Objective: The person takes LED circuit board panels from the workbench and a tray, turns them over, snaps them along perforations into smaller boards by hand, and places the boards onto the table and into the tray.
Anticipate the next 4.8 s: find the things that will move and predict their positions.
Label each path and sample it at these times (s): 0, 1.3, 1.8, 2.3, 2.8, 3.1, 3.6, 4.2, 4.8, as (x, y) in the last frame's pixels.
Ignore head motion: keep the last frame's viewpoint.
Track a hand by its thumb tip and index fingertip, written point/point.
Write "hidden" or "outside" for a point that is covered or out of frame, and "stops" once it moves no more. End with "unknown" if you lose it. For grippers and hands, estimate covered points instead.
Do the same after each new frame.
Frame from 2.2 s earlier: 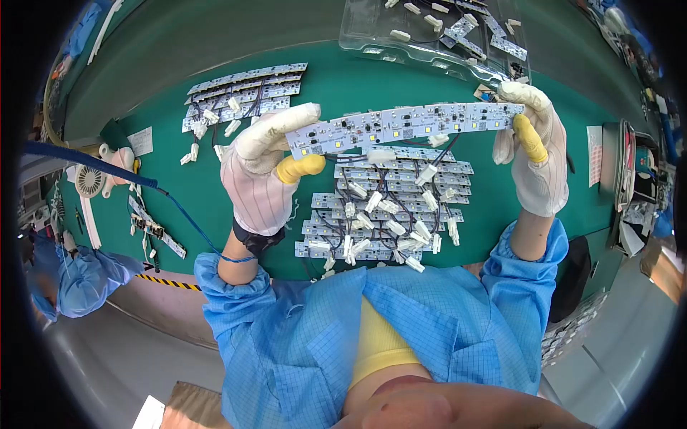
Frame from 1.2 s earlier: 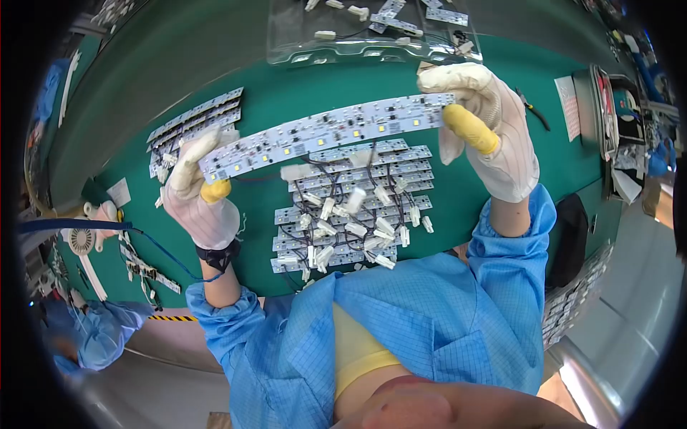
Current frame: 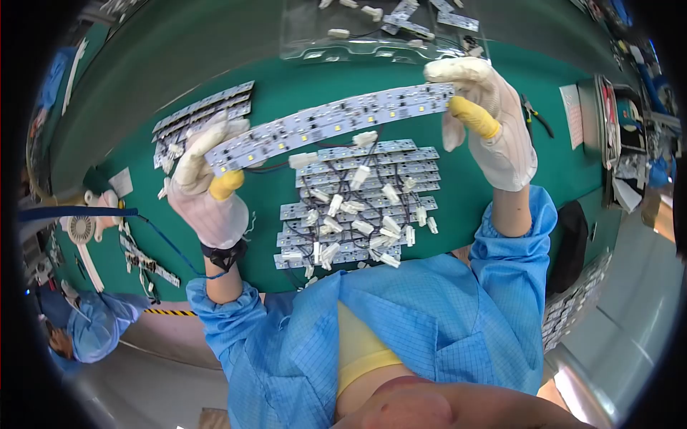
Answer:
white LED circuit board with wires: (327, 121) (434, 146) (378, 121) (380, 124) (391, 109) (344, 116) (364, 114) (395, 96) (335, 104)
left hand: (234, 158)/(216, 124) (414, 184)/(390, 98) (355, 140)/(359, 125) (355, 147)/(360, 126) (360, 137)/(380, 128) (301, 139)/(338, 144) (335, 138)/(349, 129) (363, 132)/(385, 121) (322, 156)/(337, 125)
right hand: (469, 109)/(431, 69) (447, 178)/(460, 131) (579, 97)/(581, 88) (579, 104)/(585, 92) (571, 76)/(591, 46) (574, 76)/(582, 61) (576, 98)/(578, 88) (523, 143)/(527, 72) (379, 122)/(396, 46)

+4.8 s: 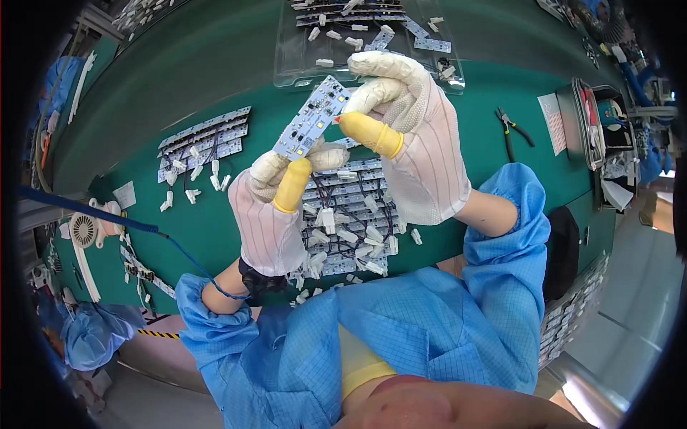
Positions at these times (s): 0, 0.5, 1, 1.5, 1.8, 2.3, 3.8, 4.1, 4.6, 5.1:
white LED circuit board with wires: (311, 118) (312, 123) (310, 127) (283, 146) (314, 149) (630, 186) hidden hidden hidden hidden
shorter LED circuit board with wires: (137, 268) (137, 268) (137, 268) (137, 268) (137, 268) hidden hidden (134, 286) (126, 287) (330, 152)
long LED circuit board with wires: (150, 278) (150, 278) (150, 278) (150, 278) (150, 278) (150, 278) (150, 278) (135, 293) (122, 279) (352, 146)
left hand: (301, 160)/(315, 137) (314, 174)/(320, 144) (314, 171)/(325, 154) (274, 195)/(295, 178) (290, 208)/(305, 192) (199, 179)/(220, 160) (144, 277)/(141, 262) (123, 284)/(118, 273) (125, 299)/(118, 281) (301, 165)/(311, 143)
right hand: (344, 129)/(358, 68) (333, 120)/(354, 58) (339, 123)/(348, 54) (320, 116)/(312, 57) (335, 123)/(318, 100) (635, 212)/(635, 197) (454, 97)/(428, 76) (466, 103)/(440, 77) (464, 113)/(448, 87) (391, 162)/(353, 84)

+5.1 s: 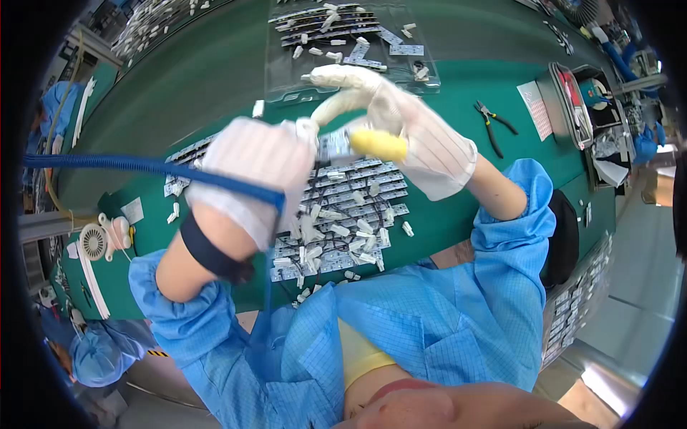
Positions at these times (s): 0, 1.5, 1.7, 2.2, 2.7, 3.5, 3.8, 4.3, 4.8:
shorter LED circuit board with wires: (313, 150) (351, 114) (339, 121) (272, 135) (276, 122) (277, 126) stops
left hand: (286, 159)/(294, 139) (317, 124)/(325, 103) (309, 142)/(304, 132) (232, 142)/(272, 133) (270, 174)/(259, 131) (264, 180)/(249, 137) stops
right hand: (356, 142)/(323, 85) (407, 59)/(397, 49) (363, 115)/(359, 104) (342, 131)/(336, 108) (346, 108)/(339, 92) (355, 115)/(344, 93) stops

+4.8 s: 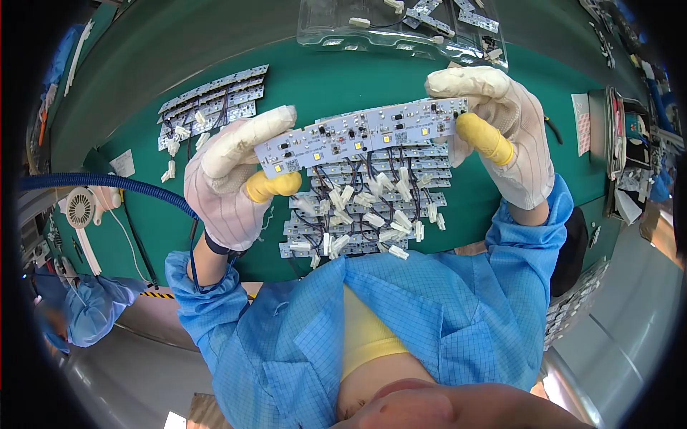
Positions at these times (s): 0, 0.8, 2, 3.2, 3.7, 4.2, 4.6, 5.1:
shorter LED circuit board with wires: (362, 133) (361, 135) (275, 77) (297, 91) (299, 92) (298, 95) (297, 92) (297, 88)
left hand: (302, 178)/(282, 111) (299, 180)/(277, 114) (189, 125)/(182, 90) (205, 132)/(185, 98) (207, 137)/(187, 100) (207, 135)/(187, 100) (205, 137)/(188, 95) (205, 135)/(193, 94)
right hand: (472, 129)/(446, 76) (466, 135)/(444, 75) (457, 128)/(476, 78) (455, 134)/(464, 76) (457, 136)/(469, 81) (457, 139)/(469, 83) (457, 140)/(470, 85) (459, 139)/(474, 86)

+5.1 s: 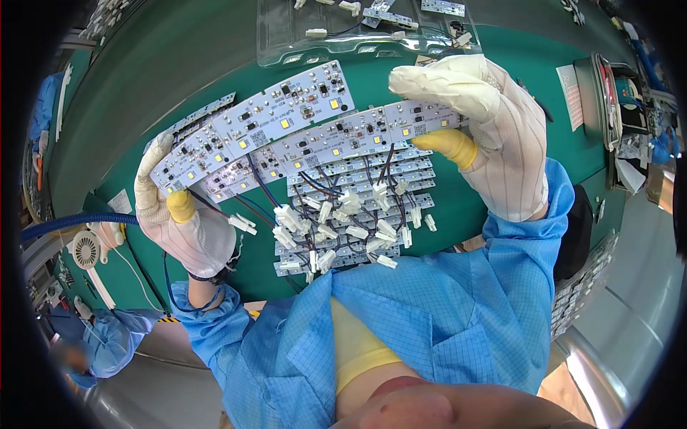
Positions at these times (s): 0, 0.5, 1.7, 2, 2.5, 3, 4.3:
shorter LED circuit board with wires: (250, 121) (250, 120) (251, 122) (252, 124) (258, 131) (311, 139) (325, 139)
left hand: (171, 185)/(158, 145) (169, 185)/(159, 144) (171, 183)/(159, 144) (176, 181)/(159, 144) (191, 197)/(172, 139) (264, 200)/(241, 135) (246, 155)/(239, 113)
right hand: (414, 148)/(414, 89) (416, 150)/(415, 90) (415, 149)/(416, 90) (415, 147)/(411, 87) (382, 127)/(362, 74) (405, 122)/(374, 71) (444, 131)/(395, 98)

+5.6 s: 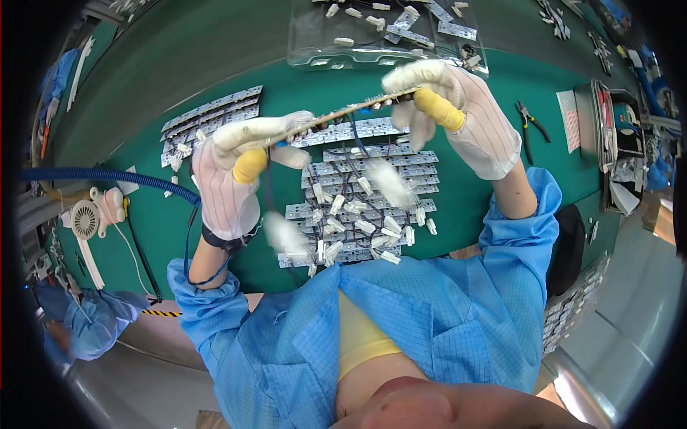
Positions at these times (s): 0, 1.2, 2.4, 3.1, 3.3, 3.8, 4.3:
shorter LED circuit board with wires: (338, 114) (204, 105) (177, 124) stops
long LED circuit board with wires: (349, 131) (351, 131) (332, 106) (355, 104) (356, 100) (353, 96) (322, 101)
left hand: (278, 148)/(282, 119) (173, 125)/(184, 108) (267, 159)/(252, 115) (247, 138)/(239, 108) (239, 126)/(235, 97) (237, 117)/(227, 88) (248, 149)/(230, 100)
right hand: (423, 83)/(394, 80) (403, 128)/(396, 99) (479, 92)/(433, 58) (469, 91)/(443, 67) (473, 105)/(441, 63) (478, 100)/(446, 61) (448, 73)/(424, 57)

